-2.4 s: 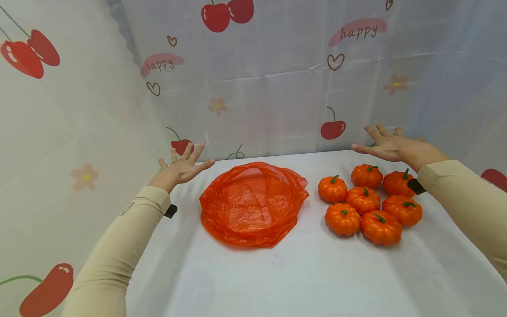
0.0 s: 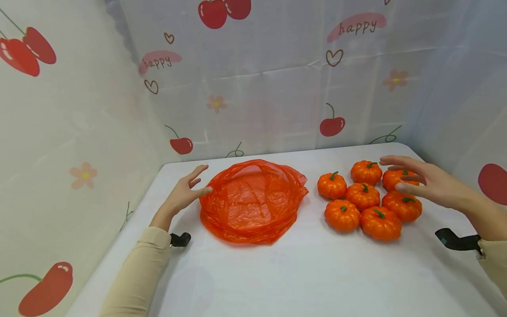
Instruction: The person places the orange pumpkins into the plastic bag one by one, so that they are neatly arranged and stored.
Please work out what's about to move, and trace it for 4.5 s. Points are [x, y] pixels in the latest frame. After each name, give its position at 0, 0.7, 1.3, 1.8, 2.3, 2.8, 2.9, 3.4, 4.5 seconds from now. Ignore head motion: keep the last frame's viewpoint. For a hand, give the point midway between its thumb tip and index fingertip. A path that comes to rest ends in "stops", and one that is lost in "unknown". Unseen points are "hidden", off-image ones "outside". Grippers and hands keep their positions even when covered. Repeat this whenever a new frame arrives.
small orange pumpkin: [402, 207] [402, 207] [402, 207] [402, 206] [403, 203] [398, 187] [394, 184] [363, 172] [291, 156]
left hand: [212, 177] [216, 195] [214, 202] stops
right hand: [389, 174] [396, 191] [396, 201] [401, 209] [404, 204] [397, 186] [393, 183] [359, 172] [290, 157]

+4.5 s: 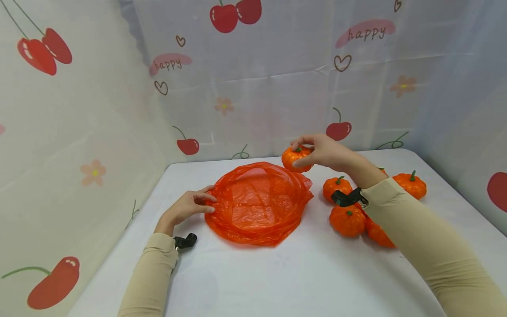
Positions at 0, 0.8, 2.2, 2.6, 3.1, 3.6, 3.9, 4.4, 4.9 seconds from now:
small orange pumpkin: [298, 158] [253, 165] [235, 185] stops
right hand: [296, 159] [254, 166] [232, 188] [231, 189] [232, 184] [239, 177] [248, 173] [271, 174] [300, 181]

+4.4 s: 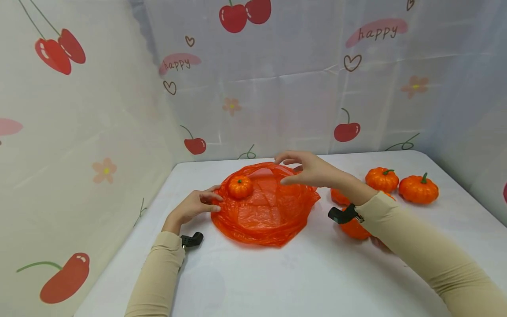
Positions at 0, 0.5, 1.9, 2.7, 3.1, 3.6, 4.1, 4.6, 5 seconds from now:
small orange pumpkin: [401, 234] [401, 234] [401, 234] [401, 234] [404, 238] [405, 240] [408, 241] [406, 225] [395, 207]
right hand: [280, 175] [309, 181] [384, 211] [404, 218] [406, 227] [410, 234] [412, 234] [409, 220] [395, 202]

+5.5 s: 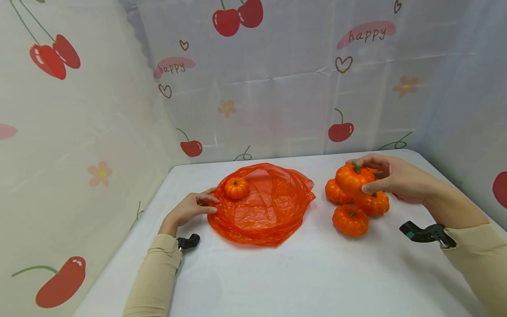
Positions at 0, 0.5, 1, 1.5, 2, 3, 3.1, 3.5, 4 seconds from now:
small orange pumpkin: [356, 180] [325, 167] [296, 161] [266, 165] [256, 168] [257, 178] stops
right hand: [359, 180] [329, 167] [298, 160] [268, 165] [258, 168] [258, 177] stops

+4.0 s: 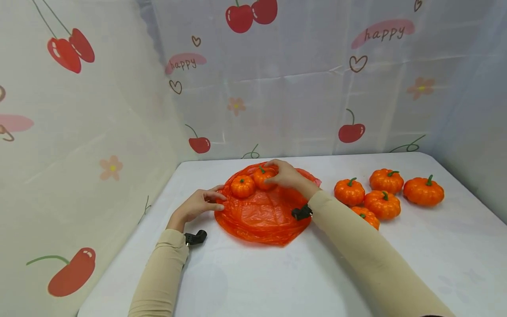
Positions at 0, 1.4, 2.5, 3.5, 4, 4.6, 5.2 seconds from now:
small orange pumpkin: [368, 218] [368, 218] [368, 218] [359, 230] [356, 225] [341, 206] [316, 180]
right hand: [266, 175] [298, 187] [349, 210] [354, 229] [355, 225] [341, 206] [312, 181]

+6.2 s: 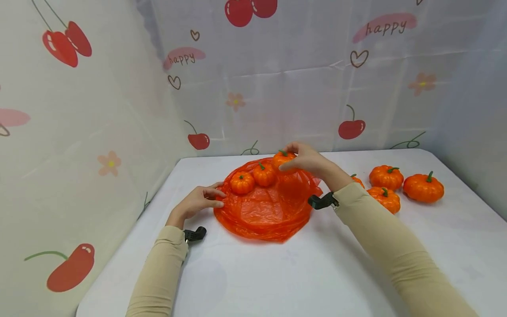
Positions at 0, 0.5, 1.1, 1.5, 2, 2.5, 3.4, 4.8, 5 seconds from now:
small orange pumpkin: [284, 162] [281, 167] [285, 172] [287, 176] stops
right hand: [283, 162] [281, 168] [285, 172] [286, 175] [285, 172] [293, 169] [319, 187] [378, 189] [379, 193]

